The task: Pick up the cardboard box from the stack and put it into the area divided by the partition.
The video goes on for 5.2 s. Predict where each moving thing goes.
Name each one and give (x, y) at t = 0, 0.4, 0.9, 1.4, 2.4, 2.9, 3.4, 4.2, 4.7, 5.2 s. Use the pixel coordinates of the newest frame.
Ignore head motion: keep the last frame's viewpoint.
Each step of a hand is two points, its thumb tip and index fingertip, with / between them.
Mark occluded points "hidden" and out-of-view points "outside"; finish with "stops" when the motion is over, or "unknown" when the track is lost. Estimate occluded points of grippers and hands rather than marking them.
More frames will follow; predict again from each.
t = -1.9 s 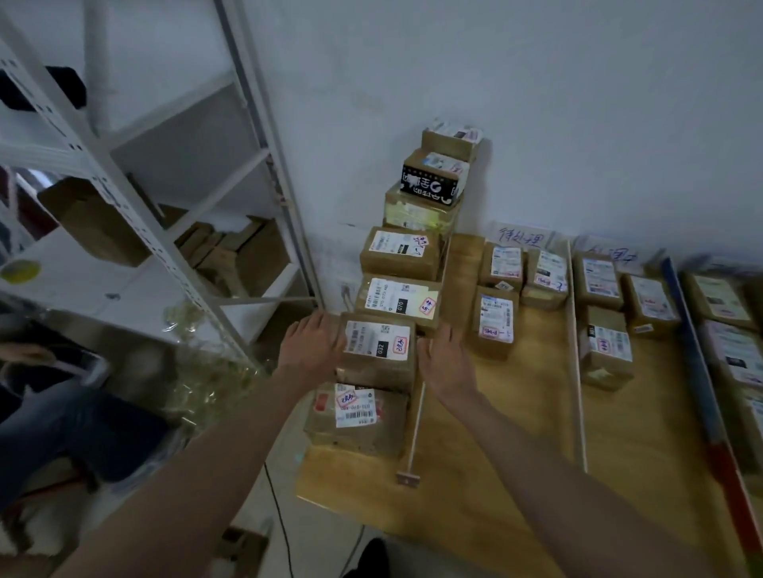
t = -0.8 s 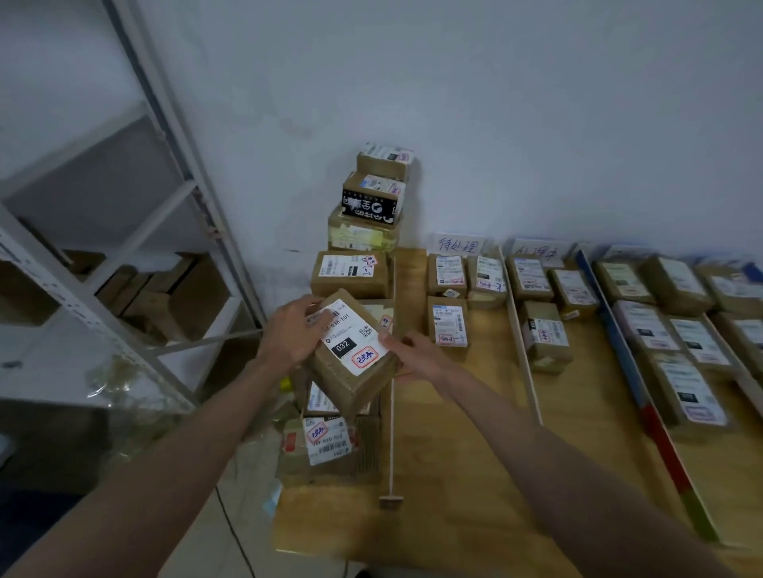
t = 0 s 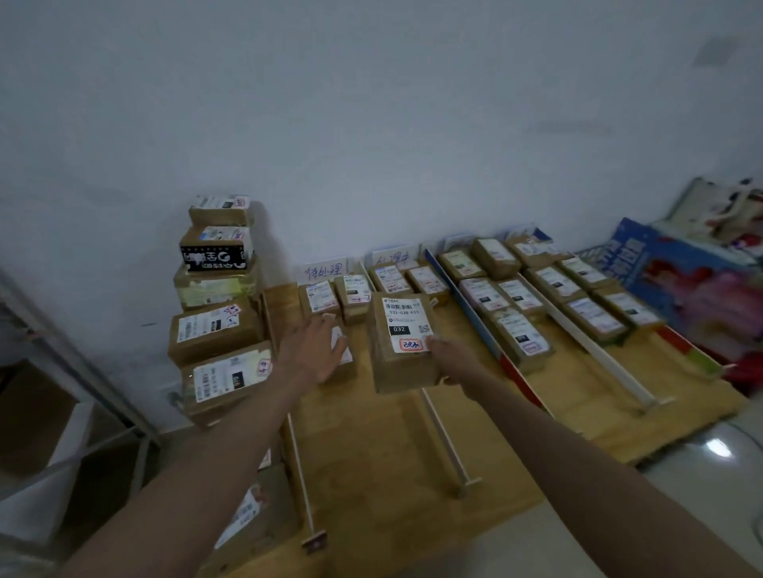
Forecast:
cardboard box with white 032 label: (402, 341) (521, 355) (639, 373) (617, 347) (547, 332) (554, 328) stops
left hand: (345, 333)/(335, 317) (467, 354)/(449, 340) (591, 369)/(569, 355) (581, 338)/(561, 331) (551, 324)/(530, 332) (543, 321)/(526, 319) (537, 294)/(513, 288) (426, 397)/(394, 393) (310, 435)/(278, 426) (224, 388)/(207, 383)
right hand: (427, 335)/(426, 353) (555, 351)/(548, 371) (691, 371)/(683, 386) (655, 340)/(651, 354) (576, 328)/(577, 339) (581, 313)/(580, 316) (577, 273)/(564, 261) (467, 342)/(451, 324) (372, 381)/(364, 357) (289, 355)/(293, 338)

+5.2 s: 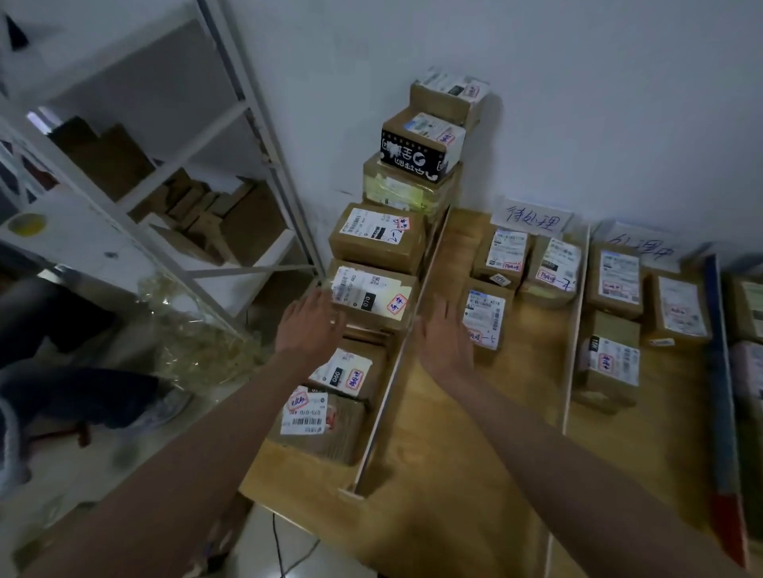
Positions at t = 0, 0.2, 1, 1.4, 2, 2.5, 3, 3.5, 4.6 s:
cardboard box with white and yellowish 070 label: (372, 296) (370, 296) (372, 312) (414, 339) (570, 481) outside outside outside outside
left hand: (342, 310)/(334, 292) (341, 290)/(328, 272) (350, 273)/(341, 253) (387, 291)/(386, 269) (488, 416)/(489, 379) outside/(718, 555) outside outside outside
right hand: (420, 313)/(436, 295) (409, 295)/(426, 286) (395, 315)/(400, 328) (440, 348)/(445, 365) (609, 528)/(614, 547) outside outside outside outside

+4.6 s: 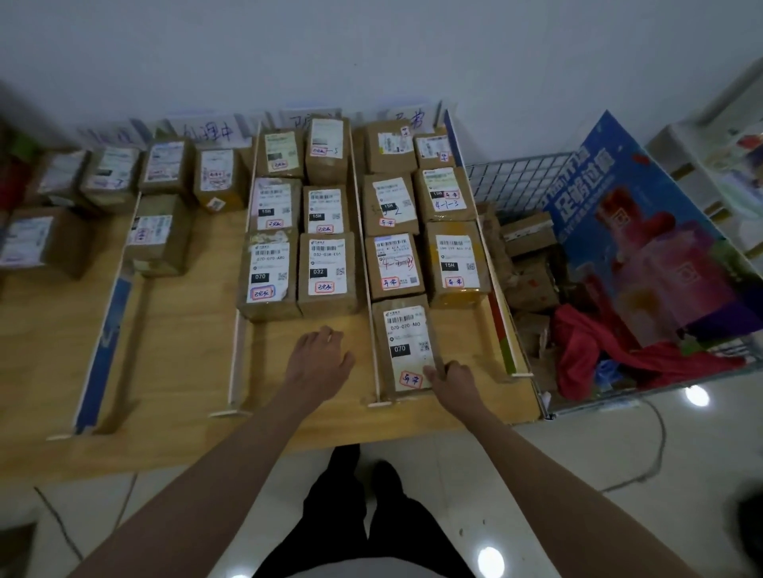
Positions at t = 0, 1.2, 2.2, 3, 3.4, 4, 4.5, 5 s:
left hand: (350, 349)/(341, 332) (95, 346)/(74, 321) outside outside outside outside outside outside
right hand: (426, 368)/(439, 377) (197, 295)/(204, 254) outside outside outside outside outside outside

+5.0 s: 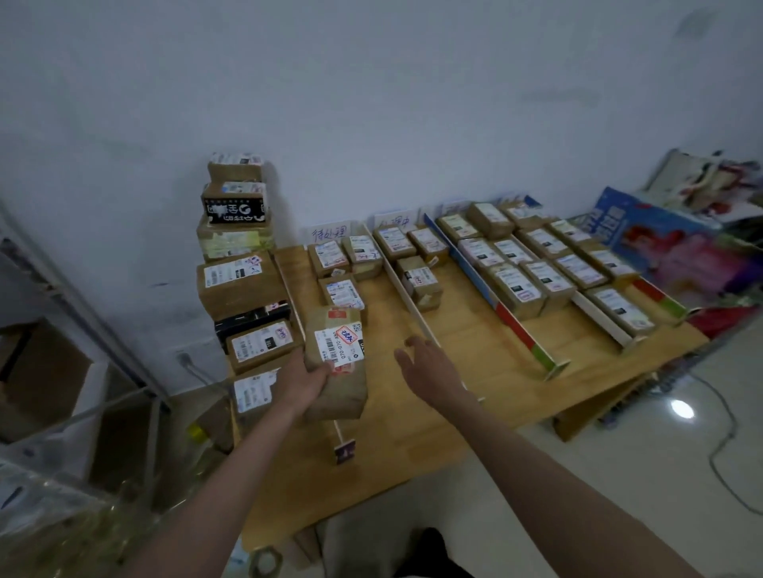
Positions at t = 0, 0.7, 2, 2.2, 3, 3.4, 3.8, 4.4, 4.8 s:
cardboard box with tilted label and red sticker: (336, 361) (507, 336) (584, 320) stops
left hand: (334, 361)/(320, 348) (522, 333)/(494, 320) (604, 311)/(584, 306) (606, 314)/(580, 309) (606, 316)/(570, 317) (584, 268)/(559, 261) (545, 264)/(515, 254) (432, 338)/(400, 335) (342, 367)/(311, 362)
right hand: (398, 348)/(407, 342) (597, 338)/(599, 325) (657, 280)/(651, 274) (659, 279)/(651, 274) (660, 280)/(652, 276) (623, 251)/(609, 245) (579, 250)/(563, 235) (482, 304)/(467, 284) (408, 333)/(399, 314)

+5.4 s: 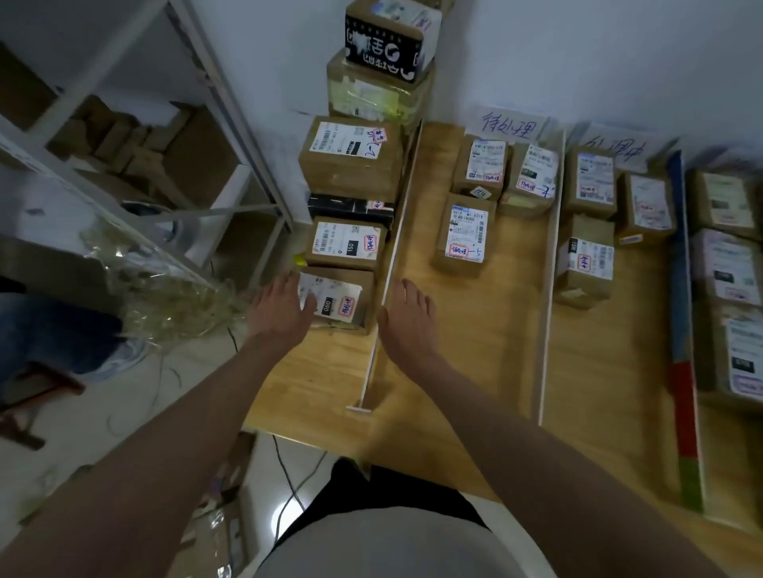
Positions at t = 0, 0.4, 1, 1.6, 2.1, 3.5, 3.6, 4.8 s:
cardboard box with white 060 label: (334, 298) (330, 296) (303, 310) (305, 295) (373, 254) (531, 245) (530, 238) (515, 246)
left hand: (310, 294)/(296, 276) (313, 291)/(302, 271) (293, 313)/(260, 290) (288, 277)/(288, 268) (337, 219)/(346, 207) (476, 229)/(469, 211) (474, 225)/(465, 210) (472, 138)/(464, 115)
right hand: (385, 304)/(396, 280) (359, 324)/(362, 291) (328, 321)/(346, 290) (315, 309)/(335, 307) (392, 262)/(408, 273) (557, 249)/(557, 258) (553, 245)/(553, 254) (558, 153)/(579, 128)

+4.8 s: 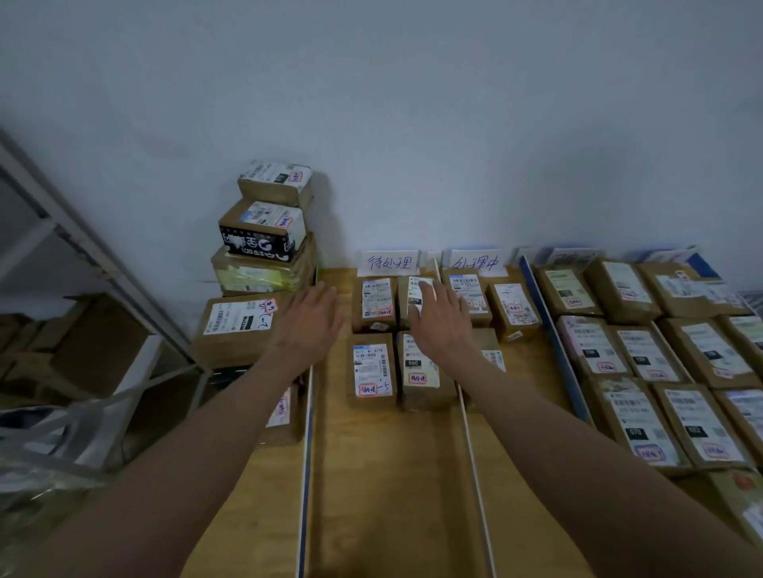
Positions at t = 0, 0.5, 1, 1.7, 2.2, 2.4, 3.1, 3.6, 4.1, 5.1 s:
cardboard box with black printed side: (262, 229) (262, 229) (269, 229) (277, 252) (360, 305) (398, 334) (461, 434) (433, 452) (434, 443) (390, 447)
left hand: (340, 307)/(331, 286) (242, 245)/(239, 227) (236, 214)/(226, 216) (259, 213)/(254, 199) (319, 280)/(319, 266) (347, 316)/(348, 296) (402, 412)/(392, 386) (370, 434)/(363, 409) (370, 425)/(363, 402) (228, 257)/(224, 240)
right hand: (413, 303)/(425, 279) (315, 255)/(331, 238) (285, 220)/(296, 226) (283, 247)/(294, 260) (374, 306)/(383, 321) (409, 333)/(417, 348) (476, 433)/(474, 435) (444, 447)/(463, 452) (444, 449)/(464, 445) (317, 269)/(331, 250)

